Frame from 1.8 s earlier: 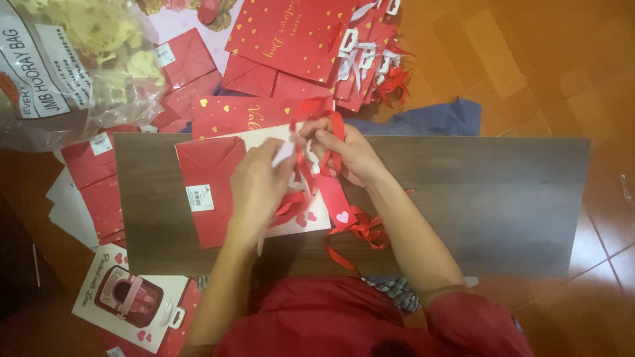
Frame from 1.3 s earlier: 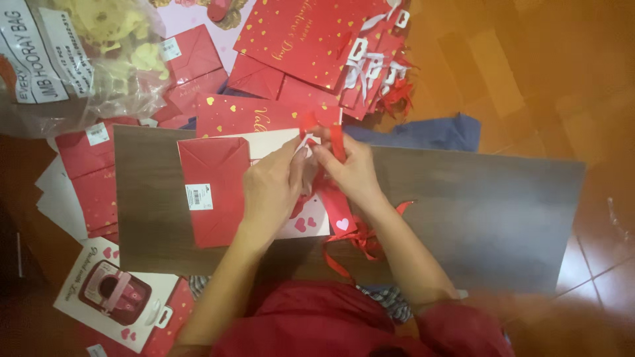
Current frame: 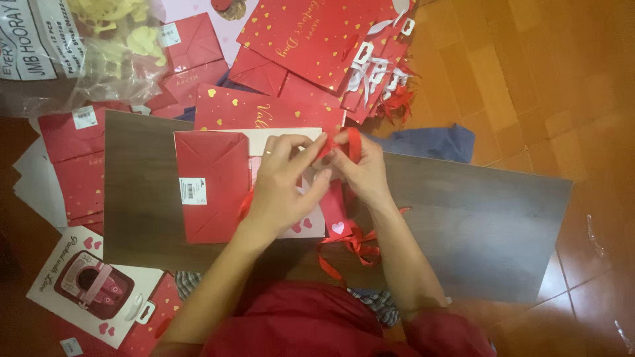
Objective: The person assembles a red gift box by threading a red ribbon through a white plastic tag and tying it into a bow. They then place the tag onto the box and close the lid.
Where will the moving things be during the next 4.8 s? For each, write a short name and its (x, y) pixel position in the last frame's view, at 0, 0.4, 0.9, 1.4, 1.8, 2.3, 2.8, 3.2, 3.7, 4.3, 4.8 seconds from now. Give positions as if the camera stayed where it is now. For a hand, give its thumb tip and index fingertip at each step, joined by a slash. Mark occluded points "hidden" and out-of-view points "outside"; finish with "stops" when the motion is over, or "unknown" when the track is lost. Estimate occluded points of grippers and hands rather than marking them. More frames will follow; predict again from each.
bunch of red ribbons: (342, 144) (340, 148) (340, 147) (335, 149) (336, 148) (334, 147) (369, 153) (370, 154) (338, 154) (388, 148) (383, 143)
white heart-shaped tag: hidden hidden hidden hidden hidden hidden (331, 166) (331, 166) (333, 172) (336, 181) (334, 163)
left hand: (323, 171)/(323, 137) (317, 159)/(316, 147) (316, 155)/(316, 146) (312, 151)/(313, 150) (309, 153)/(311, 148) (308, 151)/(308, 147) (284, 189)/(281, 178) (293, 209)/(294, 202) (308, 134)/(306, 120) (333, 162)/(327, 139) (324, 168)/(338, 161)
right hand: (331, 151)/(333, 147) (323, 158)/(328, 152) (324, 156)/(327, 143) (324, 158)/(322, 148) (333, 155)/(324, 141) (329, 154)/(320, 142) (362, 141)/(358, 141) (385, 135)/(372, 144) (334, 154)/(316, 153) (395, 130)/(375, 148) (399, 117)/(393, 133)

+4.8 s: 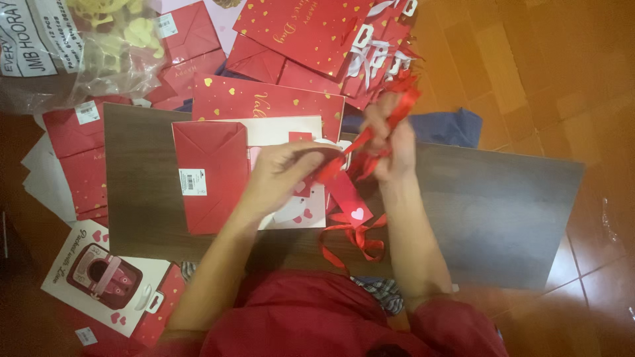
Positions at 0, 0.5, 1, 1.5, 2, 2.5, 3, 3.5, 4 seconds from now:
bunch of red ribbons: (382, 129) (368, 127) (355, 131) (362, 132) (413, 148) (411, 146) (365, 237) (361, 230) (361, 230)
dark red heart-shaped tag: (313, 157) (306, 143) (301, 140) (306, 141) (266, 147) (303, 152) hidden hidden hidden
left hand: (320, 156)/(335, 149) (315, 146)/(316, 137) (311, 141)/(311, 132) (314, 145)/(314, 125) (263, 128)/(269, 109) (286, 159)/(285, 135) (344, 191)/(325, 140) (341, 187)/(317, 135) (341, 183)/(318, 136)
right hand: (398, 101)/(392, 118) (363, 131)/(354, 127) (333, 139)/(334, 135) (344, 137)/(347, 134) (433, 122)/(426, 141) (431, 135)/(424, 157) (364, 270)/(350, 250) (379, 228)/(381, 218) (345, 204)/(364, 176)

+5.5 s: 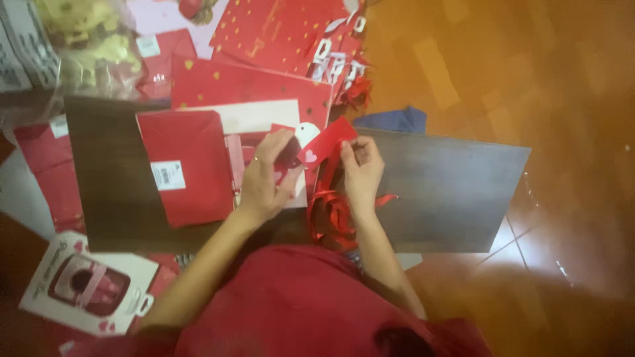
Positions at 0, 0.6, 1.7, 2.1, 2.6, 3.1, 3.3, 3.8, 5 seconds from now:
white and red gift bag: (224, 162) (224, 162) (224, 162) (224, 162) (224, 162) (224, 162) (224, 162) (241, 164) (222, 152)
red rectangular tag with heart: (326, 142) (291, 130) (272, 146) (292, 167) (312, 133) (311, 150) hidden hidden (276, 198)
red ribbon handle: (329, 174) (312, 162) (340, 144) (352, 153) (319, 169) (318, 167) (316, 171) (311, 181) (298, 189)
left hand: (297, 168)/(284, 132) (302, 151)/(297, 125) (281, 150)/(286, 149) (291, 181)/(289, 177) (305, 147)/(315, 137) (308, 162)/(322, 145) (315, 175)/(319, 162) (309, 184)/(310, 153) (281, 103)/(274, 98)
right hand: (345, 141)/(347, 141) (317, 150)/(316, 149) (416, 132)/(407, 129) (403, 135)/(394, 129) (328, 159)/(327, 176) (328, 158)/(329, 154) (327, 164)/(324, 151) (333, 163)/(332, 163) (313, 183)/(314, 179)

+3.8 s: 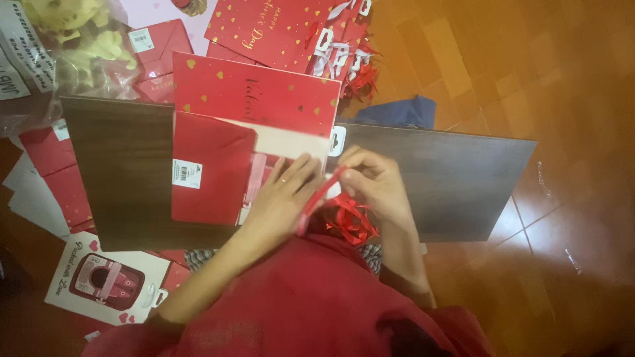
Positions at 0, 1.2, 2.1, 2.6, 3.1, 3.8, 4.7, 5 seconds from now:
white and red gift bag: (248, 172) (230, 162) (244, 169) (250, 180) (256, 181) (263, 184) (263, 184) (258, 181)
red rectangular tag with heart: hidden (292, 217) (289, 172) (284, 172) (285, 170) (287, 169) (288, 170) (272, 164)
red ribbon handle: (322, 193) (310, 201) (302, 157) hidden hidden hidden (329, 129) (314, 153)
left hand: (319, 195)/(321, 165) (291, 117)/(284, 113) (294, 136)/(311, 119) (295, 147)/(298, 141) (301, 140)/(300, 130) (304, 143)/(300, 135) (301, 153)/(298, 145) (283, 130)/(280, 124)
right hand: (344, 175)/(343, 175) (324, 195)/(325, 190) (309, 160)/(311, 162) (304, 159)/(313, 161) (302, 153)/(311, 155) (308, 148)/(328, 132) (356, 121)/(348, 109) (337, 151)/(341, 139)

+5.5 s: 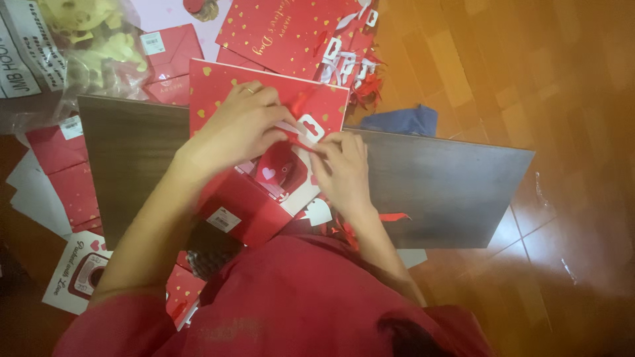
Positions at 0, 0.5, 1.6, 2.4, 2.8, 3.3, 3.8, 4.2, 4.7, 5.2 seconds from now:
white and red gift bag: (260, 180) (255, 181) (251, 163) (246, 161) (246, 162) (246, 164) (243, 165) (241, 172) (239, 177) (244, 166)
red rectangular tag with heart: (276, 164) (271, 162) (277, 137) (277, 137) (277, 137) (277, 137) (277, 137) (277, 137) hidden hidden
red ribbon handle: (301, 142) (323, 149) (279, 149) (277, 139) (280, 139) (281, 140) hidden hidden hidden (334, 150)
left hand: (283, 137)/(290, 128) (276, 130)/(281, 127) (299, 185)/(303, 180) (299, 159)/(300, 151) (304, 162)/(302, 157) (303, 162)/(299, 161) (305, 165)/(299, 164) (302, 176)/(299, 172) (306, 182)/(295, 160) (312, 174)/(303, 168)
right hand: (311, 158)/(314, 151) (372, 171)/(366, 161) (336, 166)/(328, 157) (322, 158)/(318, 146) (319, 161)/(318, 149) (318, 160)/(319, 152) (321, 154)/(315, 147) (317, 165)/(309, 154) (313, 172)/(309, 168) (366, 137)/(362, 135)

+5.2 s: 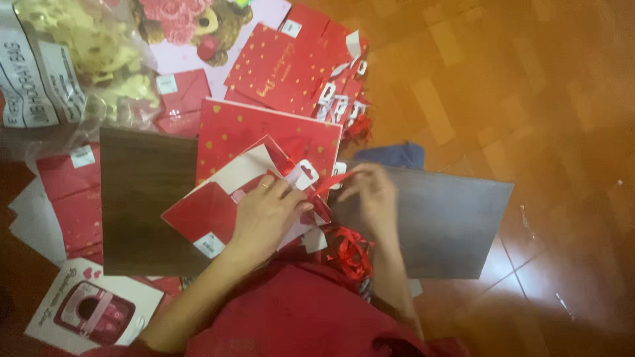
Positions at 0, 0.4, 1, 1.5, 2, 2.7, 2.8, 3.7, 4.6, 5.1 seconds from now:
white and red gift bag: (244, 200) (254, 202) (408, 137) (403, 187) stops
red Valentine's Day gift bag: (263, 134) (263, 134) (263, 134) (257, 158) (237, 151) (241, 150) (241, 150) (241, 150) (234, 149) (229, 149)
red rectangular tag with heart: hidden hidden (441, 161) (431, 200) stops
red ribbon handle: (327, 185) (329, 184) (469, 157) (455, 179) (443, 198) stops
red ribbon handle: hidden hidden hidden hidden hidden (328, 167) (329, 168) (309, 197) (292, 201) (286, 199)
left hand: (307, 208)/(298, 202) (307, 215)/(311, 200) (297, 182)/(301, 172) (322, 204)/(319, 160) (308, 191)/(300, 150) (312, 181)/(310, 171) (305, 173)/(307, 167) (308, 184)/(307, 175) (290, 168)/(280, 136) (278, 157)/(277, 136)
right hand: (357, 174)/(353, 172) (362, 186)/(355, 167) (454, 187)/(450, 183) (425, 198)/(431, 186) (324, 225)/(326, 217) (338, 170)/(342, 166) (346, 173)/(351, 169) (311, 183)/(312, 176) (318, 160)/(320, 154) (297, 153)/(297, 146)

